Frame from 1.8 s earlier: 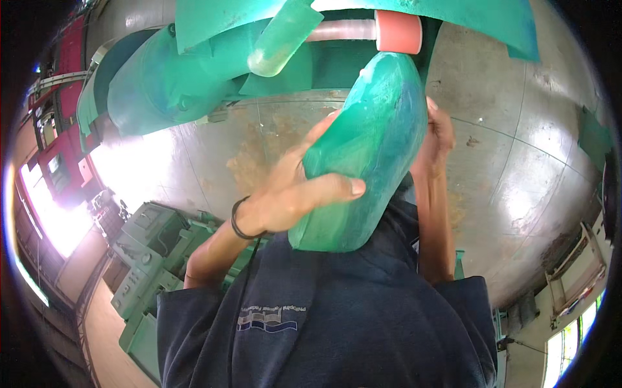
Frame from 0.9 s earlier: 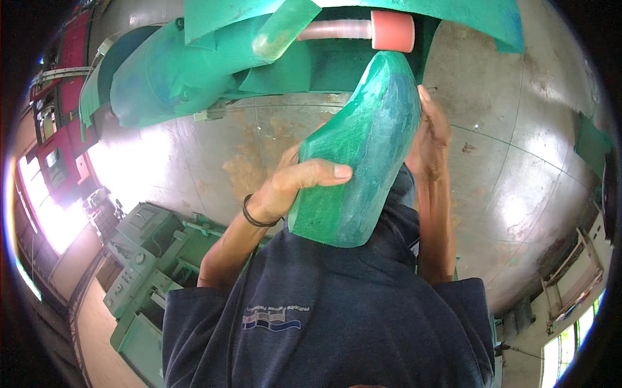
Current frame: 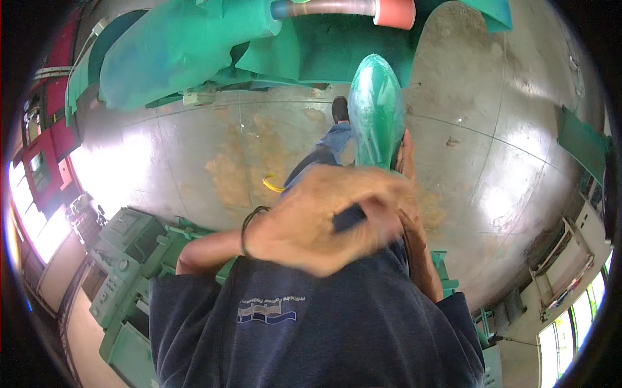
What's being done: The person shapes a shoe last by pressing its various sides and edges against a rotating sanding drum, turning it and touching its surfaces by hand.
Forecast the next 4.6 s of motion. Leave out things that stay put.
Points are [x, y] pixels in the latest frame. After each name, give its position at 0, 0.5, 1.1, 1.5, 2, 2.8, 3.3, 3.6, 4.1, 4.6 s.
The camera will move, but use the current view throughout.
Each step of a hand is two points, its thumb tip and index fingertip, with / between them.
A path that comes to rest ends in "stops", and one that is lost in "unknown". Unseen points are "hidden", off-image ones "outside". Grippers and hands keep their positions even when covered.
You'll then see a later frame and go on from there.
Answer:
green shoe last: [377, 126] [382, 135] [386, 110] [403, 137] [418, 130] [425, 124] [429, 121] [431, 118] [428, 112] [423, 118]
left hand: [380, 234]/[397, 190] [384, 372]/[446, 378] [321, 144]/[381, 137] [371, 62]/[391, 62] [376, 49]/[386, 44] [375, 46]/[385, 41] [373, 45]/[382, 44] [373, 46]/[383, 42] [373, 49]/[383, 44] [378, 56]/[390, 49]
right hand: [364, 180]/[398, 129] [360, 178]/[403, 132] [361, 178]/[409, 131] [427, 186]/[416, 140] [439, 161]/[420, 139] [448, 159]/[436, 143] [456, 152]/[436, 134] [456, 151]/[440, 135] [452, 149]/[443, 124] [447, 165]/[441, 127]

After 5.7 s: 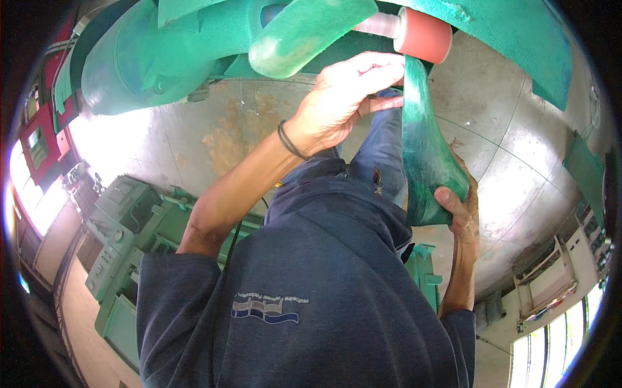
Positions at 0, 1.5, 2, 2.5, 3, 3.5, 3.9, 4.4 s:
green shoe last: [428, 155] [386, 146] [391, 165] [467, 133] [466, 110] [463, 111] [403, 170] [395, 190]
left hand: [391, 70]/[404, 63] [335, 74]/[396, 97] [388, 149]/[423, 128] [473, 130]/[468, 105] [477, 106]/[459, 71] [461, 138]/[438, 101] outside outside
right hand: [440, 193]/[436, 149] [397, 142]/[371, 134] [399, 166]/[374, 170] [461, 160]/[473, 123] [463, 134]/[472, 103] [460, 153]/[468, 122] [433, 190]/[375, 165] [420, 210]/[367, 179]

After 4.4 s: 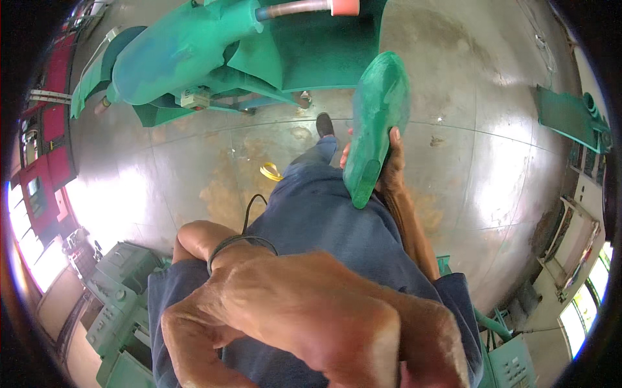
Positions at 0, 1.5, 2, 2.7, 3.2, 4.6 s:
green shoe last: [375, 126] [370, 117] [352, 105] [392, 95] [387, 93] [400, 79]
left hand: outside [349, 68]/[365, 74] [309, 48]/[355, 60] [354, 45]/[371, 46] [353, 46]/[356, 38] [348, 35]/[354, 31]
right hand: [402, 128]/[351, 133] [378, 117]/[364, 118] [359, 111]/[345, 113] [429, 94]/[397, 105] [414, 116]/[387, 110] [432, 100]/[408, 98]

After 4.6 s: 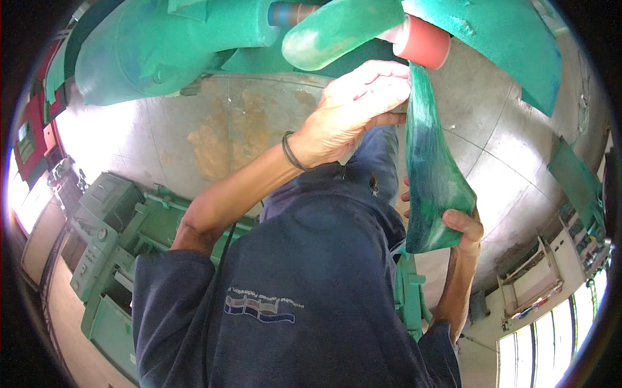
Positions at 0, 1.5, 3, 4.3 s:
green shoe last: [433, 170] [431, 171] [366, 132] [365, 136]
left hand: [400, 90]/[410, 74] [392, 81]/[400, 78] [318, 59]/[387, 98] [315, 68]/[386, 98]
right hand: [452, 211]/[432, 164] [462, 204]/[420, 168] [374, 135]/[349, 125] [374, 137]/[349, 129]

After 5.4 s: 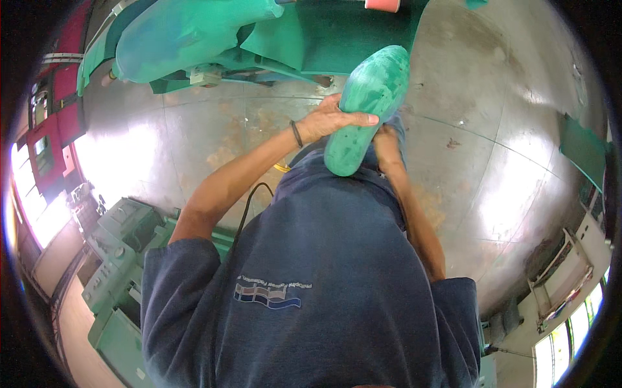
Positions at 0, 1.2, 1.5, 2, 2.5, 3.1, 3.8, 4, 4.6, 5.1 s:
green shoe last: [365, 109] [366, 97] [355, 102] [355, 103] [358, 101] [360, 108] [360, 103] [352, 85] [348, 57] [337, 61]
right hand: [386, 111]/[366, 109] [419, 77]/[410, 70] [410, 76]/[403, 71] [406, 76]/[397, 69] [414, 78]/[404, 69] [415, 83]/[407, 74] [409, 80]/[402, 69] [401, 65]/[395, 59] [404, 47]/[396, 42] [393, 43]/[384, 35]

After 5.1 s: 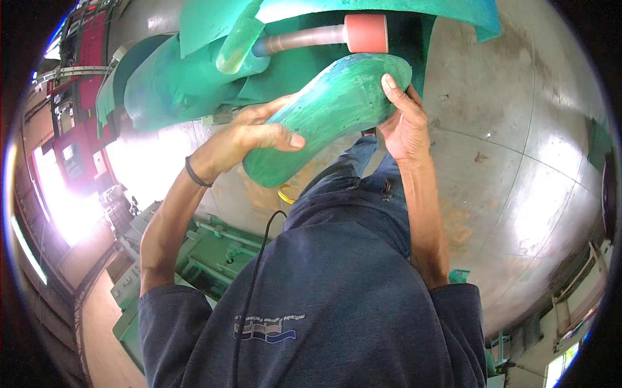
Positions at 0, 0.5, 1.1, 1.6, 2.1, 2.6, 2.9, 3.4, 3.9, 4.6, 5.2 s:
green shoe last: [327, 113] [326, 113] [312, 128] [330, 114] [329, 114] [322, 115] [341, 104] [314, 118] [326, 111] [324, 120] [306, 145]
left hand: [301, 140]/[313, 106] [298, 143]/[308, 105] [279, 178]/[283, 118] [298, 162]/[299, 96] [301, 156]/[304, 96] [292, 165]/[293, 95] [315, 138]/[318, 82] [282, 170]/[284, 98] [297, 159]/[301, 88] [300, 167]/[297, 100] [315, 205]/[312, 144]
right hand: [390, 80]/[383, 68] [385, 79]/[377, 67] [368, 84]/[358, 66] [386, 80]/[373, 62] [386, 80]/[372, 60] [384, 85]/[368, 64] [398, 74]/[382, 57] [380, 86]/[360, 66] [394, 83]/[371, 63] [383, 82]/[368, 65] [318, 105]/[321, 80]

